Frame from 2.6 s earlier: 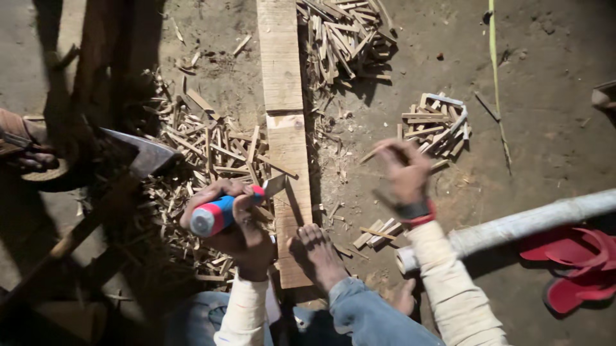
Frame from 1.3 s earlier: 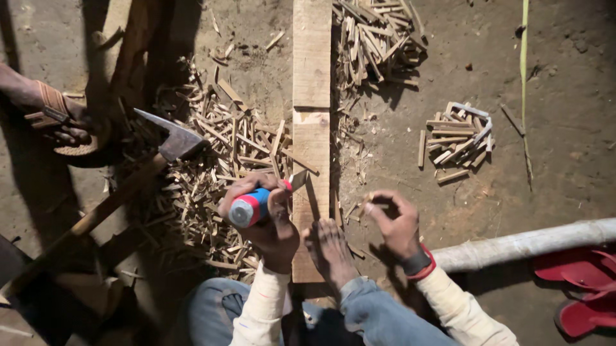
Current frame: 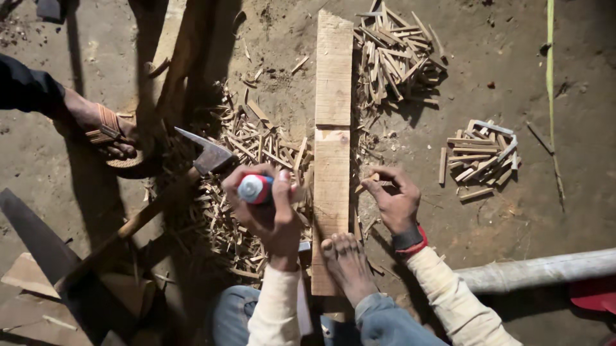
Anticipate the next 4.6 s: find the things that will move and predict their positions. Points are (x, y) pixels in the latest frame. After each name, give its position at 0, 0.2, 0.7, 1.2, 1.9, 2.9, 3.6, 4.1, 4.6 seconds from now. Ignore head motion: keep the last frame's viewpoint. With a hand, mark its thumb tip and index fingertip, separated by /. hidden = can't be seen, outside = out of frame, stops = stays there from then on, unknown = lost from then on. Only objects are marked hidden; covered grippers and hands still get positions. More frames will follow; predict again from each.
chisel with blue and red handle: (268, 187) (264, 200) (332, 199) (339, 196) (336, 193) (356, 224) (330, 200) (280, 198) (296, 215)
small wooden stick: (366, 185) (353, 180) hidden hidden hidden hidden hidden (349, 196) (453, 199)
left hand: (283, 175)/(259, 173) (272, 187)/(235, 181) (389, 180)/(354, 176) (396, 177)/(360, 171) (393, 174)/(355, 171) (414, 193)/(377, 196) (364, 185)/(343, 184) (280, 187)/(271, 186) (323, 196)/(309, 202)
right hand: (365, 180)/(375, 165) (346, 184)/(353, 171) (337, 191)/(338, 179) (335, 195)/(337, 182) (335, 194)/(336, 181) (336, 202)/(334, 187) (338, 203)/(337, 188) (359, 192)/(359, 165) (376, 213)/(378, 200)

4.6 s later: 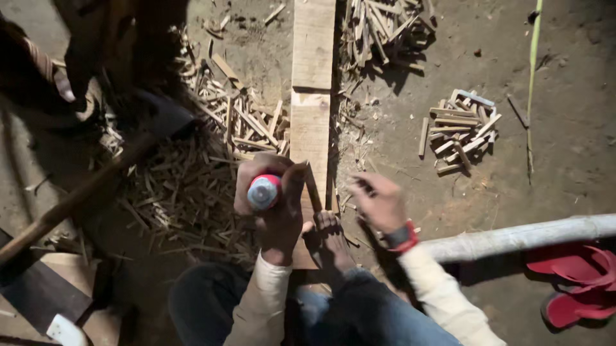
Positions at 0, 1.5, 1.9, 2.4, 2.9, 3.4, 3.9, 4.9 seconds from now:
chisel with blue and red handle: (269, 188) (324, 180) (323, 176) (344, 209) (323, 181) (252, 158) (286, 149) (310, 147)
left hand: (300, 167)/(284, 174) (397, 203)/(342, 169) (394, 189)/(340, 162) (394, 191)/(354, 165) (381, 173)/(341, 151) (276, 147)/(245, 132) (347, 135)/(292, 113) (373, 139)/(314, 112)
right hand: (352, 185)/(354, 171) (316, 185)/(316, 170) (318, 189)/(318, 178) (319, 196)/(321, 189) (321, 202)/(325, 200) (319, 165)/(320, 154) (328, 168)/(329, 160) (321, 179)/(321, 168)

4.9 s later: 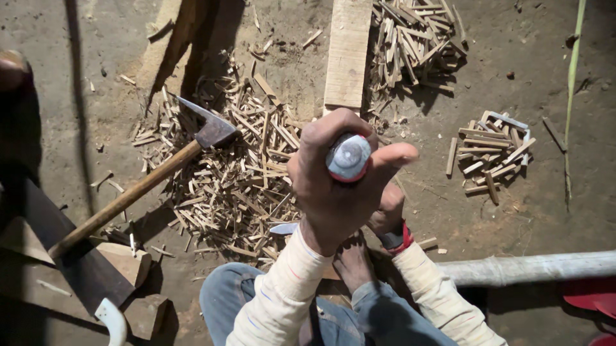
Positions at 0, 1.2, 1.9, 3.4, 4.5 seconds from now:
chisel with blue and red handle: (348, 160) (294, 172) (320, 144) (305, 193) (271, 187)
small wooden stick: hidden (343, 196) hidden (411, 172) (421, 170)
small wooden stick: (426, 244) (426, 244) (426, 244) (426, 244) (374, 189)
left hand: (408, 154)/(356, 128) (339, 152)/(293, 142) (369, 127)/(329, 120) (314, 185)/(287, 183) (268, 169)/(245, 173)
right hand: (351, 191)/(352, 181) (344, 173)/(347, 162) (347, 181)/(348, 170) (428, 164)/(431, 161) (368, 183)/(368, 170)

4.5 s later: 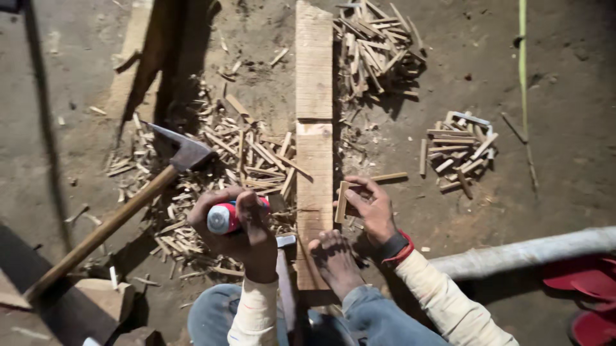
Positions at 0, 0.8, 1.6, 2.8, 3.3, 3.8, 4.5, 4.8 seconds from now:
chisel with blue and red handle: (248, 209) (310, 198) (315, 202) hidden hidden hidden hidden hidden
left hand: (243, 191)/(221, 197) (351, 214)/(326, 167) (362, 208)/(335, 171) (251, 190)/(237, 185) (226, 200)/(214, 195) (311, 185)/(293, 159) (191, 223)/(158, 198) (321, 206)/(277, 155)

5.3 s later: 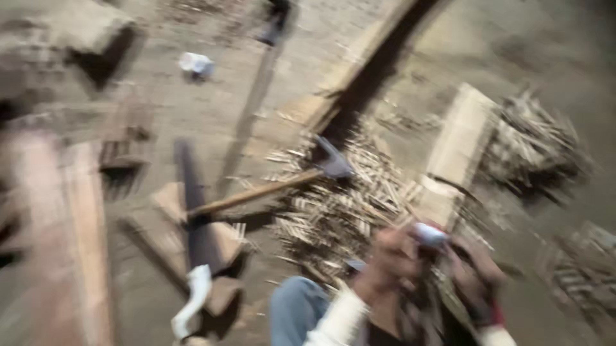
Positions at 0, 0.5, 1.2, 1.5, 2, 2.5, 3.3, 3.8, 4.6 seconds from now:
chisel with blue and red handle: (430, 237) (409, 250) (372, 265) (407, 247) (437, 228) (442, 224) (470, 247) (463, 249) (364, 262)
small wooden stick: hidden (460, 267) (441, 258) (436, 254) hidden hidden hidden hidden (457, 255)
left hand: (435, 255)/(439, 229) (421, 267)/(401, 241) (357, 290)/(348, 269) (440, 270)/(418, 236) (486, 248)/(453, 213) (486, 240)/(458, 212) (510, 272)/(480, 228) (507, 269)/(479, 233) (365, 270)/(348, 256)

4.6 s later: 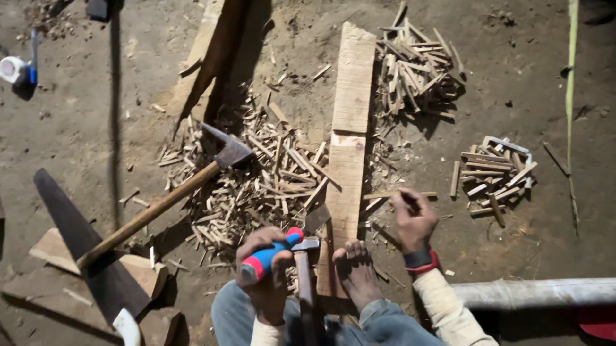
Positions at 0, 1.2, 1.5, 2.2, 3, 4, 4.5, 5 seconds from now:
chisel with blue and red handle: (287, 242) (215, 255) (215, 255) (215, 255) (215, 255) (225, 280) (340, 260) (342, 257)
notched wooden plank: (346, 160) (346, 160) (346, 160) (346, 164) (344, 192) stops
small hammer with dark handle: (305, 286) (206, 324) outside stops
small wooden stick: (382, 195) (402, 219) (387, 216) (369, 243) (369, 198) (345, 190) (344, 183) (343, 183)
left hand: (288, 251)/(267, 243) (248, 331)/(214, 305) (232, 323)/(204, 309) (348, 269)/(335, 228) (310, 281)/(296, 253) (222, 311)/(206, 287) (341, 304)/(332, 276) (342, 286)/(335, 268)
right hand: (398, 194)/(402, 188) (403, 227)/(411, 197) (385, 226)/(389, 200) (395, 264)/(383, 248) (370, 221)/(366, 203) (347, 213)/(353, 184) (351, 210)/(365, 174) (346, 207)/(369, 176)

